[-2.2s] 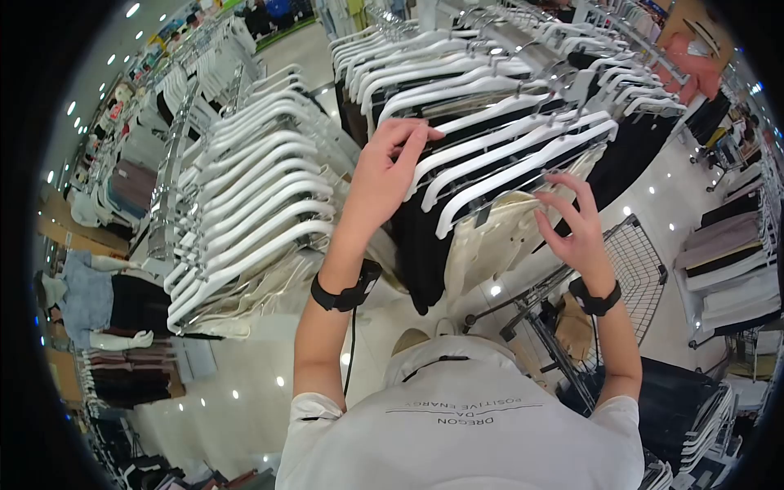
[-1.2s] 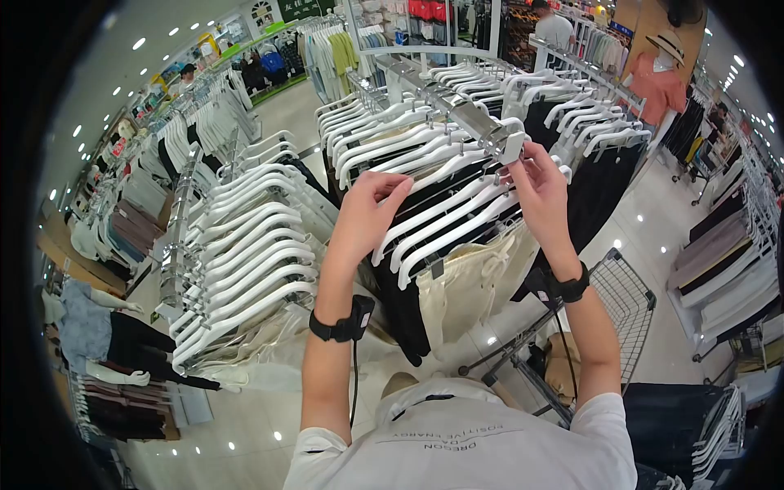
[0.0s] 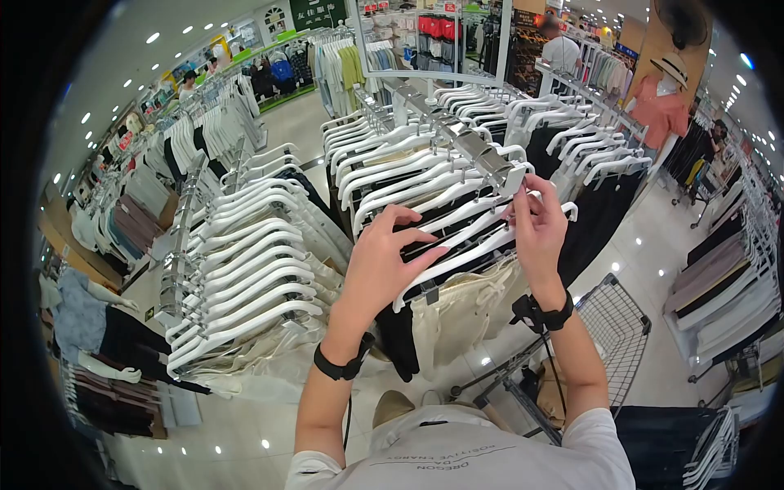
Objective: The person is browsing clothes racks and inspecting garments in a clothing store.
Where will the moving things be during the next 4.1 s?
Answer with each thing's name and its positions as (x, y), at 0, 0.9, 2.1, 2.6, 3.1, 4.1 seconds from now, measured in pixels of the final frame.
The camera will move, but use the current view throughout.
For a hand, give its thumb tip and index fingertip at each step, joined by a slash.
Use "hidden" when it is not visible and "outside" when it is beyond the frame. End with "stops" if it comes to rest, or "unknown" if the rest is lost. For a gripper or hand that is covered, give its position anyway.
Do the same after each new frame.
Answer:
wire shopping cart: (582, 345) (582, 345) (570, 390) (572, 389) (583, 386) (617, 358)
cream drawstring trousers on a white hanger: (466, 300) (479, 312) stops
left hand: (440, 250)/(431, 237) (429, 260)/(429, 249) (392, 428)/(392, 410) (425, 455)/(432, 447) (498, 443)/(518, 424) (547, 407)/(544, 405)
right hand: (515, 193)/(517, 182) (517, 262)/(531, 236) (510, 447)/(524, 442) (525, 469)/(539, 474) (526, 469)/(540, 473) (572, 443)/(576, 444)

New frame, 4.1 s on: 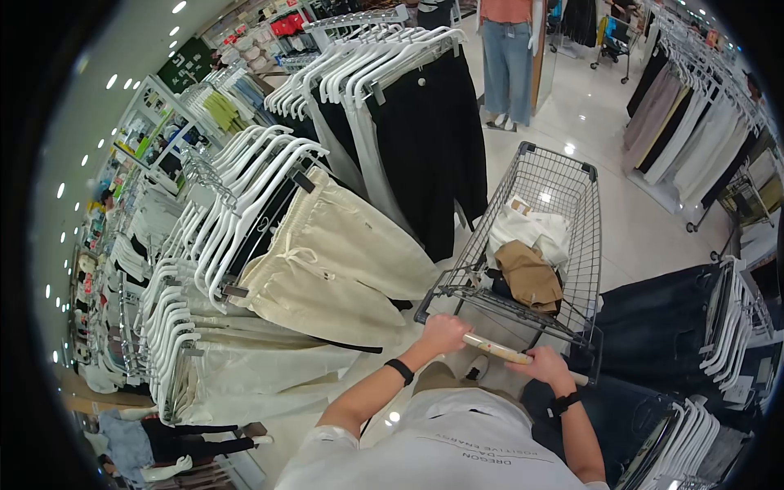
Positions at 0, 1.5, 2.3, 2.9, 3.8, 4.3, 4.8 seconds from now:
wire shopping cart: (533, 251) (548, 160) (543, 135) (530, 128) (538, 114) (561, 107) (574, 112)
left hand: (466, 335)/(462, 334) (546, 225)/(539, 222) (558, 193)/(536, 200) (557, 159)/(543, 174) (555, 136)/(559, 146) (587, 136)/(595, 147) (619, 140)/(623, 151)
right hand: (509, 368)/(527, 365) (597, 214)/(604, 210) (612, 179)/(623, 165) (606, 153)/(611, 138) (608, 131)/(596, 119) (618, 120)/(611, 118) (624, 118)/(618, 117)

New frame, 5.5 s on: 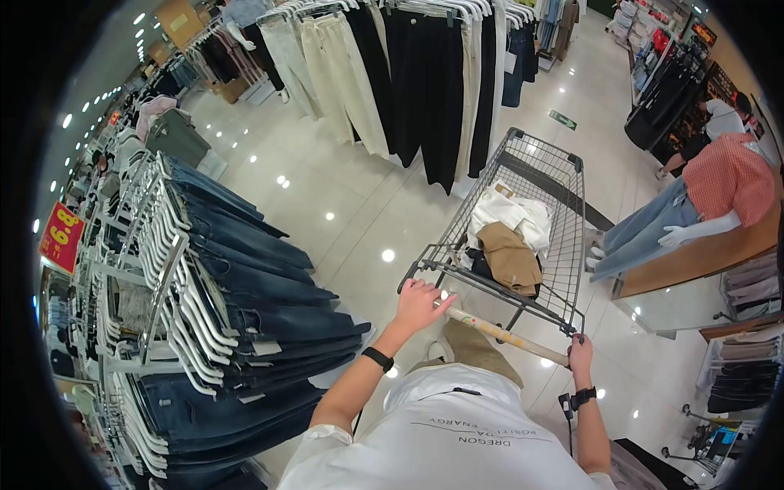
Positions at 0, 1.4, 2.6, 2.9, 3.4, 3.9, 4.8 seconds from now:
wire shopping cart: (512, 235) (489, 280) (488, 210) (453, 189) (473, 155) (481, 131) (495, 104)
left hand: (452, 298)/(436, 303) (509, 407)/(480, 409) (533, 329)/(511, 344) (514, 290)/(499, 307) (559, 237)/(541, 245) (584, 191)/(566, 195) (564, 136)/(550, 143)
right hand: (576, 336)/(573, 338) (587, 327)/(585, 329) (589, 242)/(588, 246) (569, 213)/(570, 217) (581, 183)/(581, 168) (598, 179)/(595, 171) (616, 195)/(614, 200)

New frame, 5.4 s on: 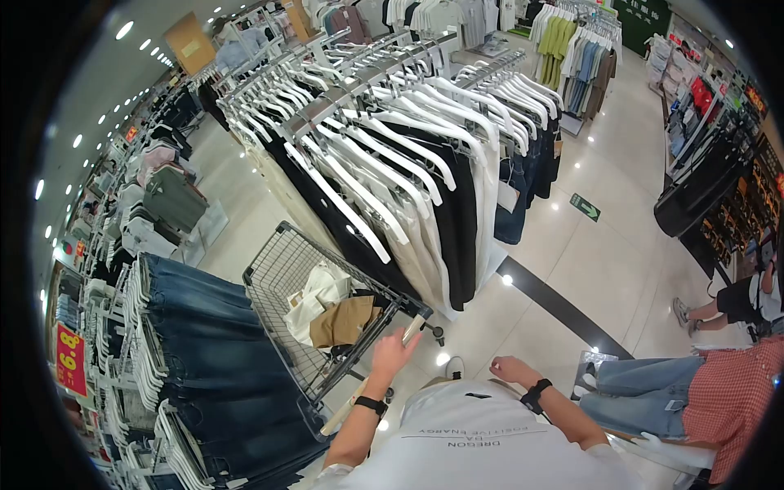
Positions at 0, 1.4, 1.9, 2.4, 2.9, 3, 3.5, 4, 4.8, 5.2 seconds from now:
wire shopping cart: (325, 312) (299, 314) (319, 355) (317, 349) (317, 347) (318, 346) (309, 341) (306, 330) (314, 333) (319, 319)
white trousers: (488, 214) (488, 191) (484, 191) (483, 195) (501, 187) (504, 191) (500, 203) (507, 210) (556, 262) (550, 304)
white clip hanger: (459, 98) (460, 94) (451, 98) (447, 98) (473, 94) (480, 100) (482, 118) (498, 130) (573, 220) (568, 274)
left hand: (421, 336)/(404, 340) (427, 294)/(413, 299) (425, 293)/(412, 296) (425, 291)/(413, 301) (426, 292)/(415, 301) (426, 292)/(415, 302) (424, 293)/(414, 302) (424, 292)/(414, 309) (424, 291)/(412, 303) (426, 313)/(418, 305)
right hand: (492, 369)/(495, 367) (506, 106)/(495, 103) (467, 97)/(457, 106) (453, 95)/(446, 104) (494, 99)/(483, 106) (506, 108)/(494, 114) (510, 130)/(496, 134) (539, 160)/(527, 158) (605, 234)/(612, 229) (611, 293)/(619, 284)

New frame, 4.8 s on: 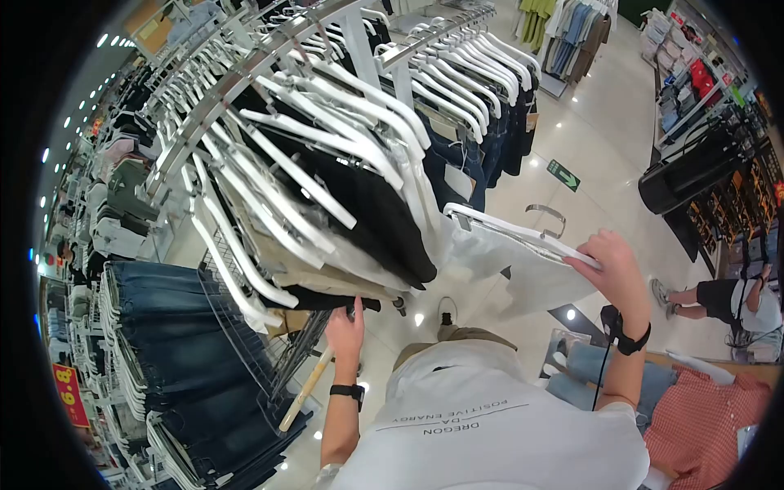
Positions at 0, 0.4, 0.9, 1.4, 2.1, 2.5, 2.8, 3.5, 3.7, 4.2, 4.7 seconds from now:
wire shopping cart: (263, 337) (267, 319) stops
white trousers: (514, 267) (487, 354) (397, 447) (349, 482) outside (345, 486) outside outside outside outside outside
white clip hanger: (533, 239) (509, 329) (414, 432) (345, 466) (331, 479) (327, 464) (346, 486) outside outside outside outside
left hand: (360, 301)/(351, 311) (352, 339)/(345, 329) (315, 426)/(335, 404) (264, 454)/(279, 447) (271, 476)/(263, 462) outside/(274, 473) outside outside outside outside outside
right hand: (573, 262)/(584, 256) (560, 360)/(574, 350) (498, 442)/(508, 436) (436, 471)/(441, 470) (418, 477)/(429, 480) (433, 454)/(443, 453) (403, 487)/(393, 489) outside outside outside (438, 463)/(449, 462)

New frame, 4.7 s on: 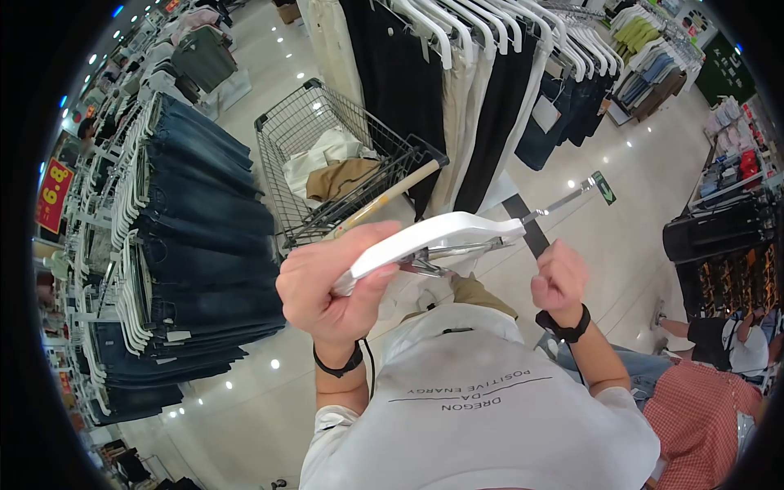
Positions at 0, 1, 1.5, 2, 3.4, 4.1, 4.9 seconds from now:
white trousers: (416, 288) (413, 273) (410, 249) (419, 237) (345, 302) (332, 321) (365, 329)
white clip hanger: (459, 227) (452, 232) (603, 130) (497, 127) (343, 184) hidden hidden
left hand: (400, 260)/(376, 227) (327, 273)/(313, 228) (372, 264)/(360, 246) (441, 295)/(420, 269) (407, 367)/(367, 355) (252, 388)/(272, 358) (249, 364)/(278, 349)
right hand: (525, 276)/(540, 272) (512, 237)/(530, 235) (576, 199)/(564, 217) (541, 194)/(541, 209) (341, 173)/(342, 173) (383, 267)/(373, 270) (430, 281)/(414, 275)

